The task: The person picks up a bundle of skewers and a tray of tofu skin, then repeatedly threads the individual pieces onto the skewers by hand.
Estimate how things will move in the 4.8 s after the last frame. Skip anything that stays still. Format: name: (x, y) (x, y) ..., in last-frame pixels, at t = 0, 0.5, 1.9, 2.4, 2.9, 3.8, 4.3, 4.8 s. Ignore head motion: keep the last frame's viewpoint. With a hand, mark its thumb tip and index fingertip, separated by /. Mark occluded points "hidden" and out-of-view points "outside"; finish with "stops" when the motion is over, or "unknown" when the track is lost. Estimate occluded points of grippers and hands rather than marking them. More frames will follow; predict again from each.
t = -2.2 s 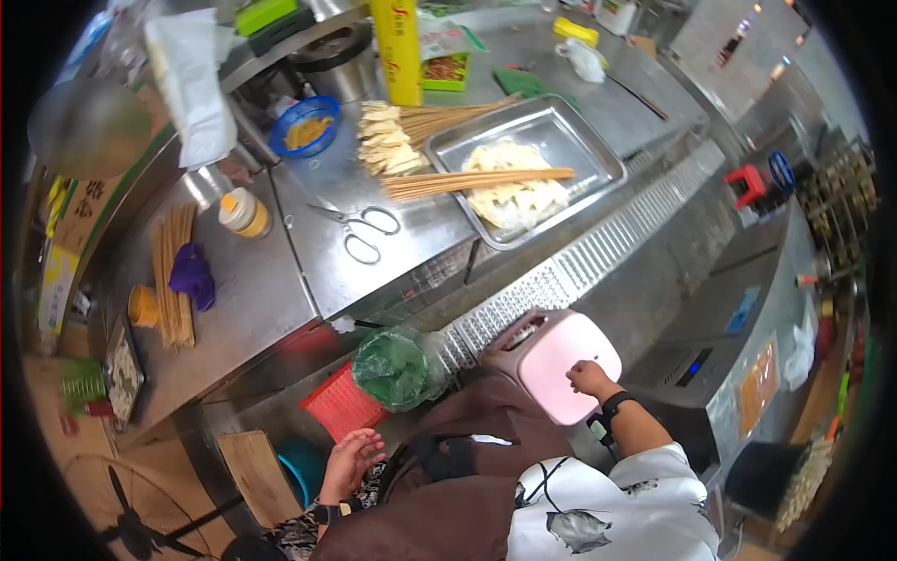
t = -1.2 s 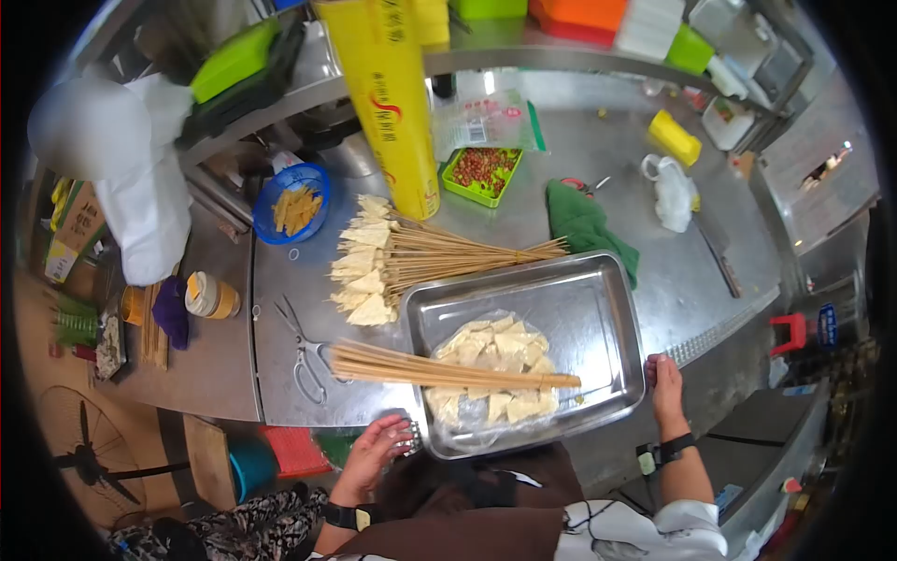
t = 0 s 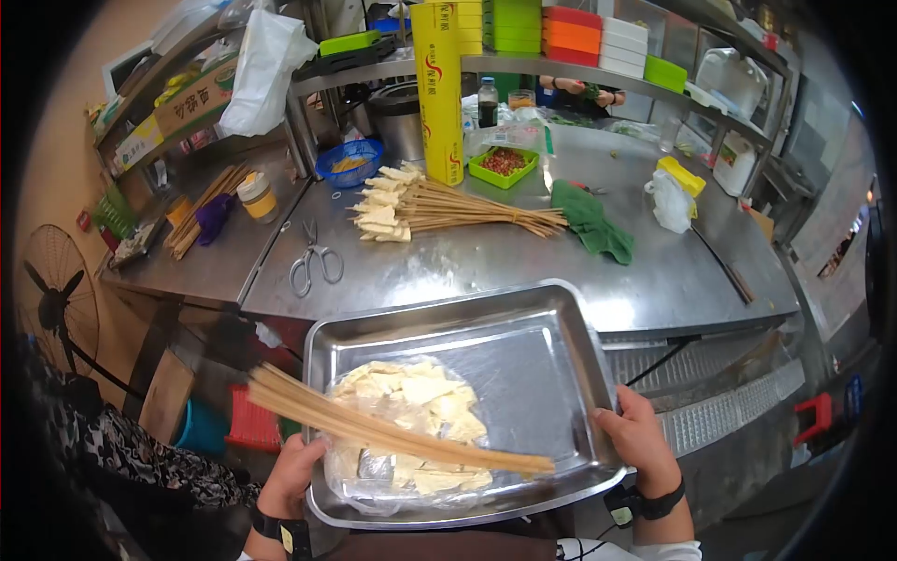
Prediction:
stainless steel tray: (462, 404) (371, 431) (434, 332) (483, 418) (475, 427) (446, 402) stops
bundle of bare bamboo skewers: (395, 435) (395, 435) (395, 435) (395, 435) (395, 435) (407, 416) (453, 370) (428, 363)
left hand: (326, 441)/(337, 430) (264, 507)/(273, 504) (314, 380)/(325, 396) (357, 434)/(367, 432) (377, 433)/(386, 433) (363, 411)/(358, 409) (382, 425)/(370, 400) (364, 375)/(368, 377)
right hand: (596, 409)/(592, 400) (521, 374)/(507, 386) (569, 320)/(552, 332) (632, 406)/(590, 416) (598, 432)/(580, 433) (472, 462)/(475, 438) (477, 428)/(484, 407) (468, 405)/(471, 393)

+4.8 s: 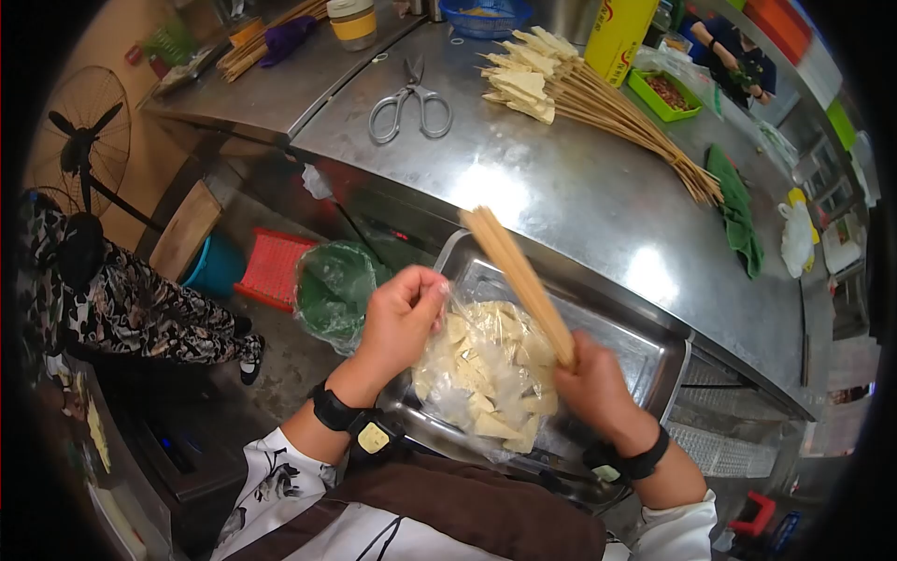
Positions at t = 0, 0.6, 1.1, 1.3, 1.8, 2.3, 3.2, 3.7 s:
bundle of bare bamboo skewers: (533, 297) (468, 354) (603, 283) (712, 267) (568, 365) (592, 369) (554, 397) (555, 395)
clear plastic bag of tofu skin: (486, 373) (497, 360) (491, 362) (512, 354) (495, 358) stops
triangular tofu skin piece: hidden hidden hidden hidden hidden (488, 380) (480, 351) (477, 350)
left hand: (445, 288)/(447, 291) (439, 353)/(430, 301) (462, 416)/(481, 405) (461, 378)/(473, 366) (475, 393)/(490, 368) (492, 389)/(493, 370) (513, 352)/(506, 361) (511, 355)/(500, 364)
right hand: (558, 368)/(566, 354) (506, 413)/(524, 381) (577, 368)/(579, 362) (651, 327)/(655, 322) (575, 470)/(551, 441) (583, 431)/(573, 422) (548, 435)/(540, 430) (548, 442)/(542, 431)

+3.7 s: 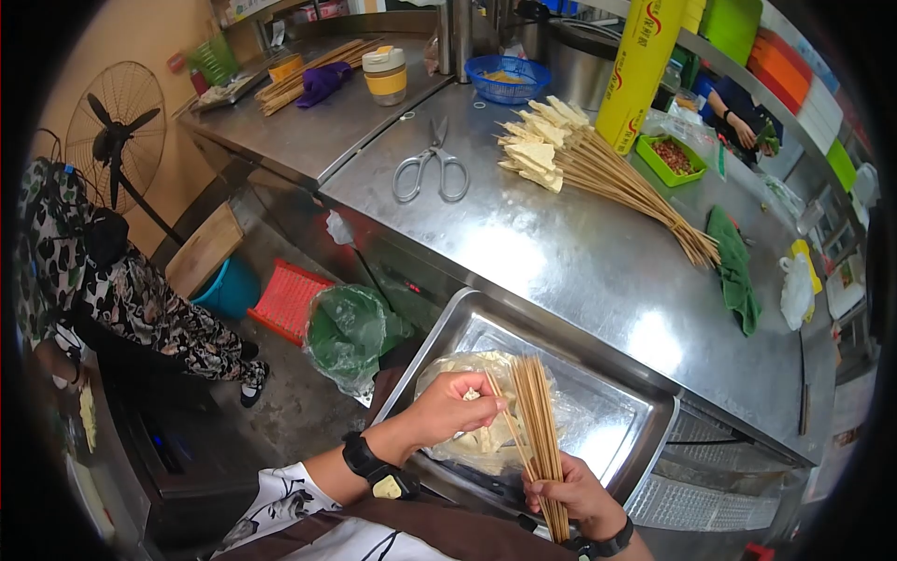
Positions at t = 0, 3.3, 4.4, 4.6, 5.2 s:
triangular tofu skin piece: (472, 397) hidden (456, 363) (456, 362) (473, 369)

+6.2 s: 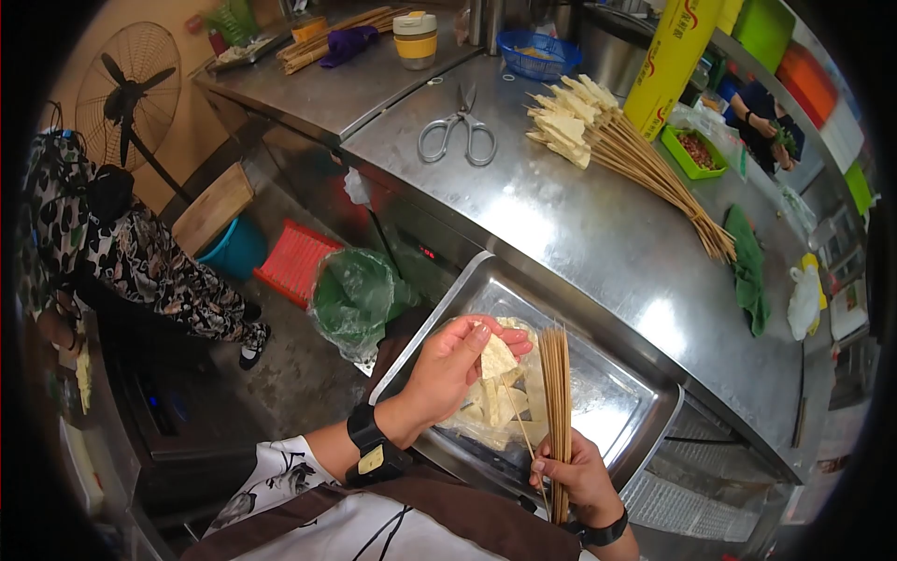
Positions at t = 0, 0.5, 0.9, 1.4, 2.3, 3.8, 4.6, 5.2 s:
triangular tofu skin piece: (496, 356) (500, 364) (504, 374) (513, 390) (520, 370) hidden hidden hidden
triangular tofu skin piece: hidden hidden hidden hidden hidden (483, 334) (498, 344) (505, 363)
left hand: (481, 325)/(503, 327) (488, 337)/(507, 340) (494, 352)/(510, 356) (504, 363)/(514, 367) (496, 407)/(494, 379) (475, 328)/(477, 307) (494, 346)/(497, 328) (492, 332)/(511, 332)
right hand: (536, 463)/(545, 452) (532, 462)/(542, 450) (532, 461)/(542, 450) (543, 461)/(549, 450) (553, 474)/(547, 458) (533, 471)/(535, 464) stops

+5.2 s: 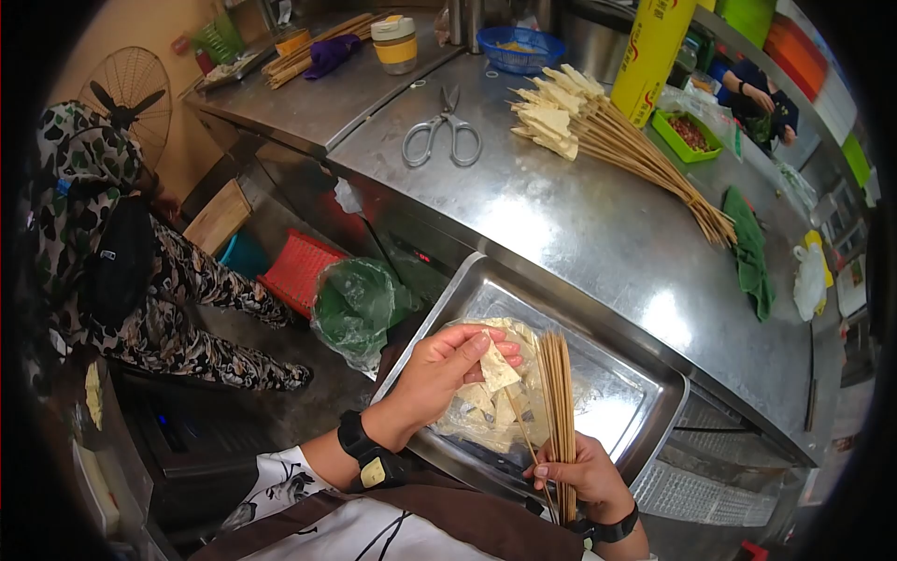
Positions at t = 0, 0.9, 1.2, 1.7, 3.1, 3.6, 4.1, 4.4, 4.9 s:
bundle of bare bamboo skewers: (561, 421) (561, 419) (562, 420) (587, 415) (565, 405) (565, 420) stops
triangular tofu skin piece: (498, 367) (512, 392) (514, 386) (534, 371) hidden hidden hidden hidden hidden
triangular tofu skin piece: hidden hidden hidden hidden hidden (485, 321) (496, 330) (502, 338) (489, 328)
left hand: (482, 337)/(502, 335) (506, 368)/(518, 372) (506, 358)/(517, 361) (494, 408)/(505, 402) (483, 354)/(493, 339) (478, 312)/(495, 308) (493, 326)/(506, 317) (502, 341)/(513, 328) (488, 325)/(501, 319)
right hand: (537, 467)/(542, 457) (538, 463)/(541, 454) (544, 459)/(543, 447) (563, 457)/(557, 447) (540, 473)/(541, 459) (539, 465)/(549, 455) stops

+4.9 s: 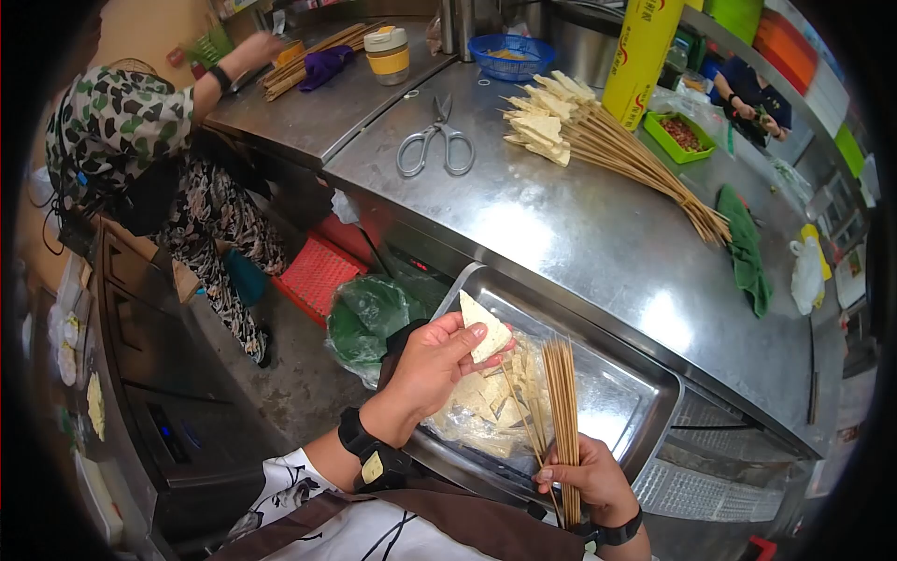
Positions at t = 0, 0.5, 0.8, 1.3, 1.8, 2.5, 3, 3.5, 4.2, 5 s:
bundle of bare bamboo skewers: (565, 426) (566, 427) (566, 425) (564, 425) (565, 427) (577, 429) (598, 421) (587, 427) (581, 428) (578, 423)
triangular tofu skin piece: (484, 330) (494, 338) (501, 345) (506, 363) (515, 380) (527, 399) (552, 381) hidden hidden hidden
left hand: (482, 326)/(496, 321) (494, 338)/(505, 329) (502, 353)/(512, 337) (494, 338)/(511, 331) (506, 359)/(519, 359) (521, 376)/(528, 377) (484, 399)/(491, 391) (472, 417)/(494, 404) (477, 422)/(495, 419) (492, 423)/(506, 403)
right hand: (543, 470)/(551, 458) (544, 469)/(552, 460) (545, 467)/(551, 456) (544, 467)/(550, 457) (545, 467)/(550, 457) (556, 473)/(561, 460) (571, 463)/(577, 450) (568, 473)/(565, 459) (570, 471)/(561, 454) (569, 472)/(558, 453)

